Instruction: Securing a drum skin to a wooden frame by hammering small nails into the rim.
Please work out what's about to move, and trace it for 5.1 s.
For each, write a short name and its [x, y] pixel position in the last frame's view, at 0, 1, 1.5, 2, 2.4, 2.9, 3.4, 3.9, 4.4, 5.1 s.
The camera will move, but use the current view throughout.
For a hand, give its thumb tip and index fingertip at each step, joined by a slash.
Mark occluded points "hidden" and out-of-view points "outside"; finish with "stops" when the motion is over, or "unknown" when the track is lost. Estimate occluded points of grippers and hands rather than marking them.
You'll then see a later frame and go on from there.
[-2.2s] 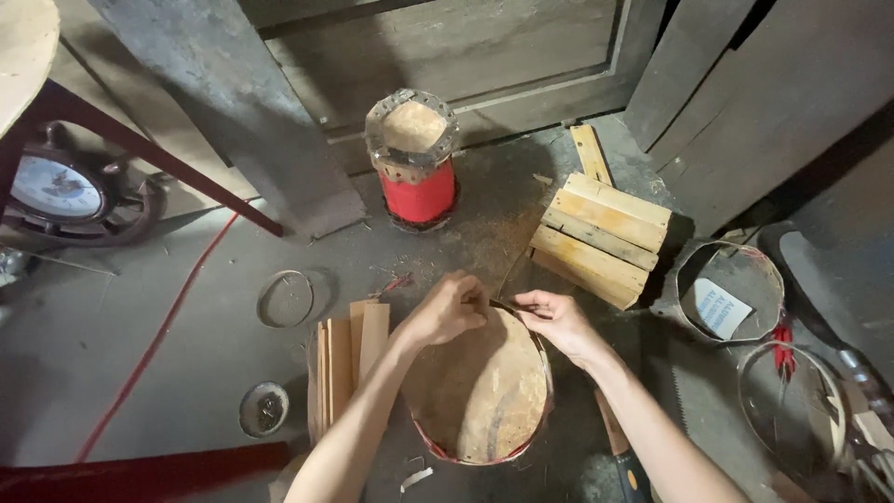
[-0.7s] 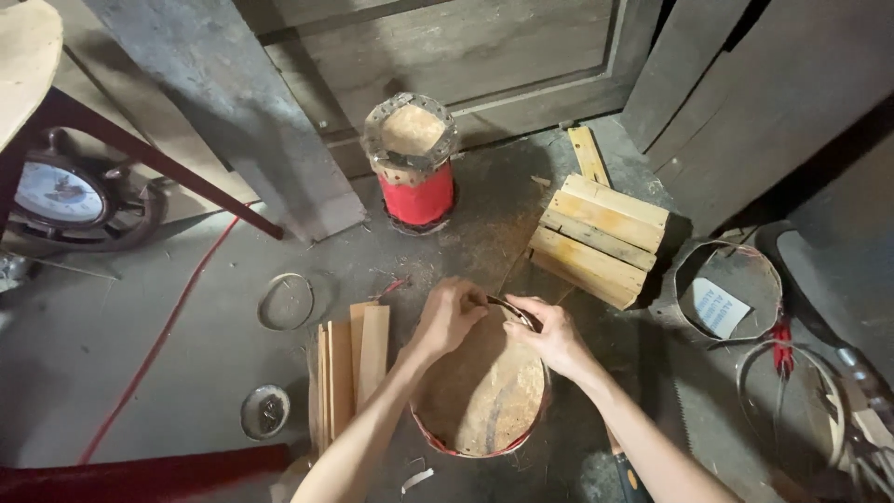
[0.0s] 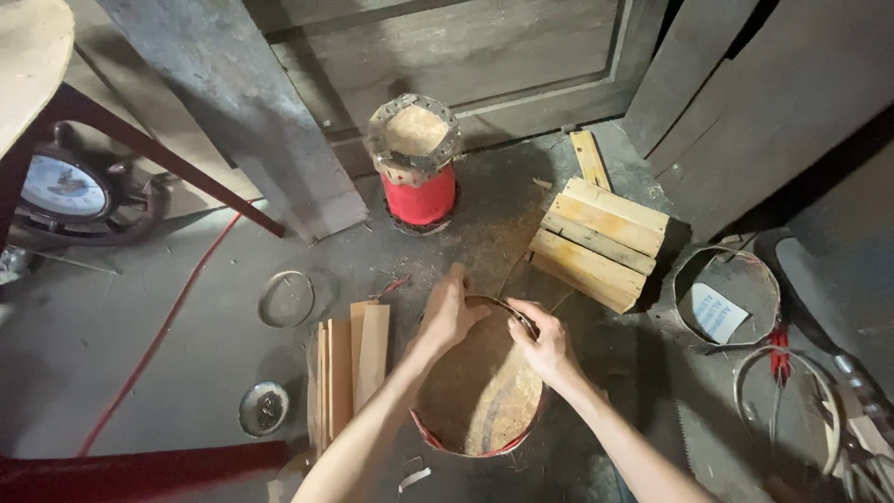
left hand: [488, 314]/[469, 289] [461, 304]/[480, 293] [485, 308]/[479, 283] [498, 313]/[498, 297] [499, 309]/[502, 286] [499, 312]/[502, 306] [499, 310]/[502, 303] [501, 318]/[506, 311] [505, 315]/[502, 313] [498, 314]/[497, 308]
right hand: [511, 323]/[505, 303] [513, 328]/[506, 309] [512, 326]/[506, 308] [510, 327]/[506, 305] [519, 331]/[504, 302] [513, 325]/[506, 305] [510, 325]/[506, 307] [514, 325]/[504, 303] [511, 324]/[505, 301] [607, 467]/[630, 454]

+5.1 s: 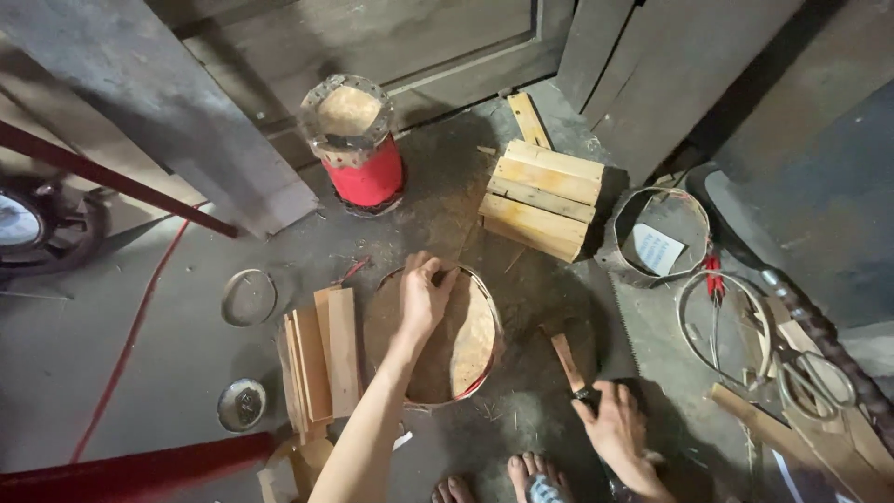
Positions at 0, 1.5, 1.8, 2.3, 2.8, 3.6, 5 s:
claw hammer with wooden handle: [576, 383] [492, 300] [494, 300] [502, 299] [494, 297] [497, 300] [512, 304]
right hand: [577, 405]/[597, 389] [501, 334]/[497, 284] [502, 334]/[498, 285] [505, 336]/[507, 287] [504, 332]/[502, 286] [503, 336]/[500, 286] [518, 340]/[521, 296]

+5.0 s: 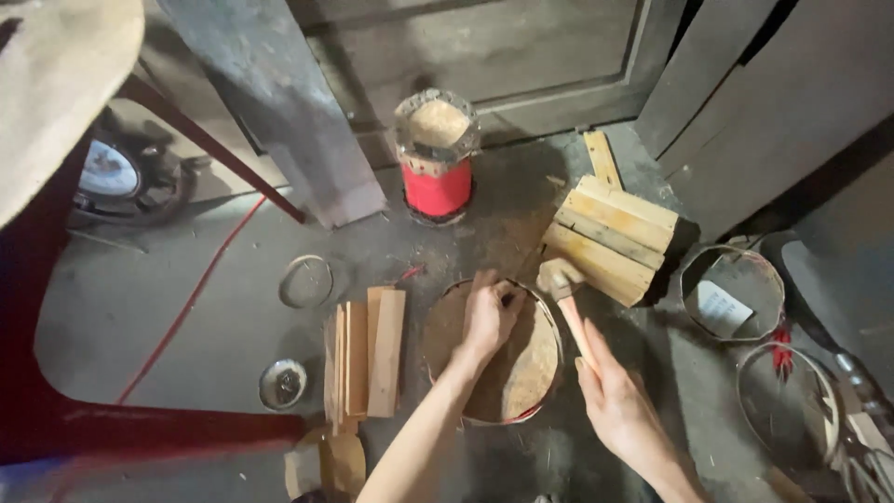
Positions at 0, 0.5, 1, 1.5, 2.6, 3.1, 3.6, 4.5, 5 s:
claw hammer with wooden handle: [580, 335] [565, 336] [579, 337] [608, 349] [572, 339] [561, 335] [561, 335] [575, 333] [569, 334]
left hand: [519, 299]/[519, 299] [522, 302]/[520, 300] [523, 304]/[520, 297] [441, 276]/[460, 291] [522, 308]/[516, 279] stops
right hand: [582, 372]/[589, 329] [567, 371]/[570, 325] [577, 372]/[585, 330] [602, 380]/[614, 341] [576, 380]/[576, 320] [573, 373]/[568, 314] [570, 373]/[567, 313] [578, 374]/[581, 313] [575, 377]/[576, 311]

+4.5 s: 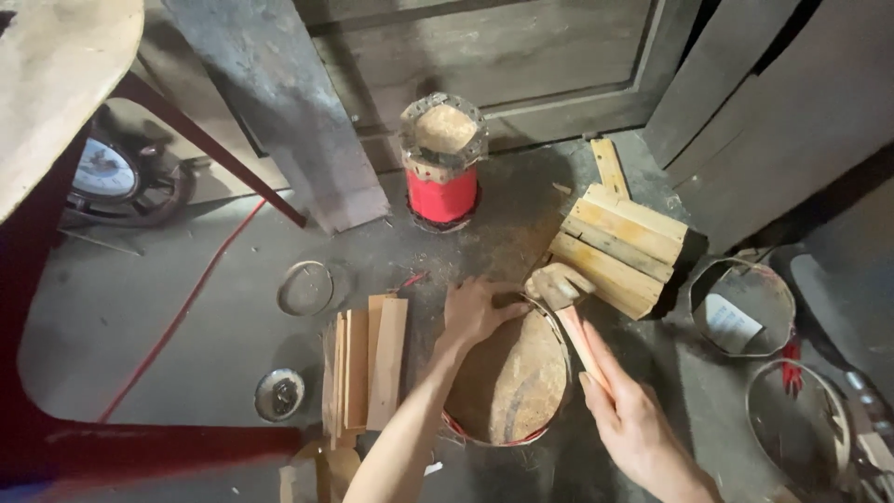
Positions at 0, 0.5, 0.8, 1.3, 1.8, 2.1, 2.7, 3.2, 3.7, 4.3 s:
claw hammer with wooden handle: [584, 349] [579, 350] [587, 349] [576, 350] [577, 351] [590, 345] [601, 351] [623, 419] [645, 447] [645, 447]
left hand: [526, 310]/[520, 292] [525, 311]/[519, 294] [523, 309]/[522, 291] [525, 310]/[519, 291] [523, 309]/[518, 292] [525, 309]/[521, 291] [525, 311]/[523, 290] [511, 322]/[518, 284] [443, 299]/[440, 270] [455, 326]/[451, 299]
right hand: [585, 390]/[589, 327] [582, 394]/[583, 325] [587, 388]/[591, 323] [576, 387]/[582, 320] [581, 390]/[580, 324] [582, 382]/[583, 317] [595, 387]/[600, 331] [619, 442]/[630, 400] [580, 363]/[587, 325] [543, 335]/[537, 301]

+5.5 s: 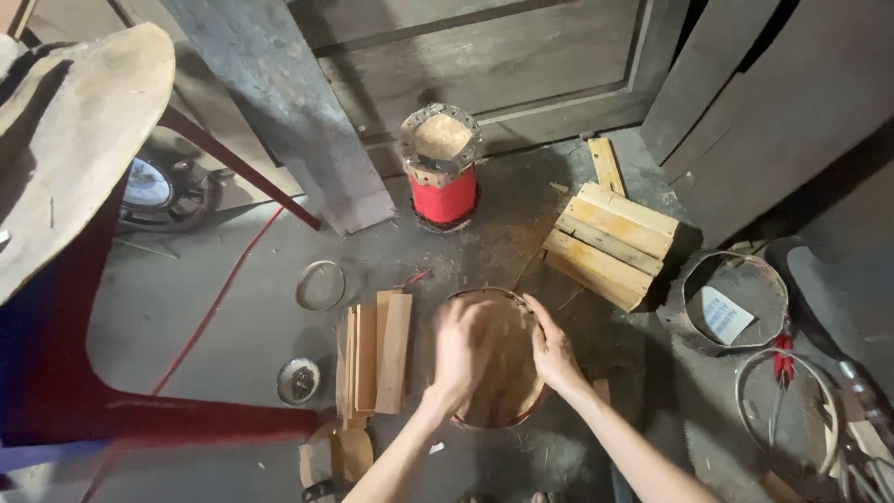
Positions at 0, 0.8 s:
left hand: [501, 329]/[498, 308] [523, 309]/[519, 307]

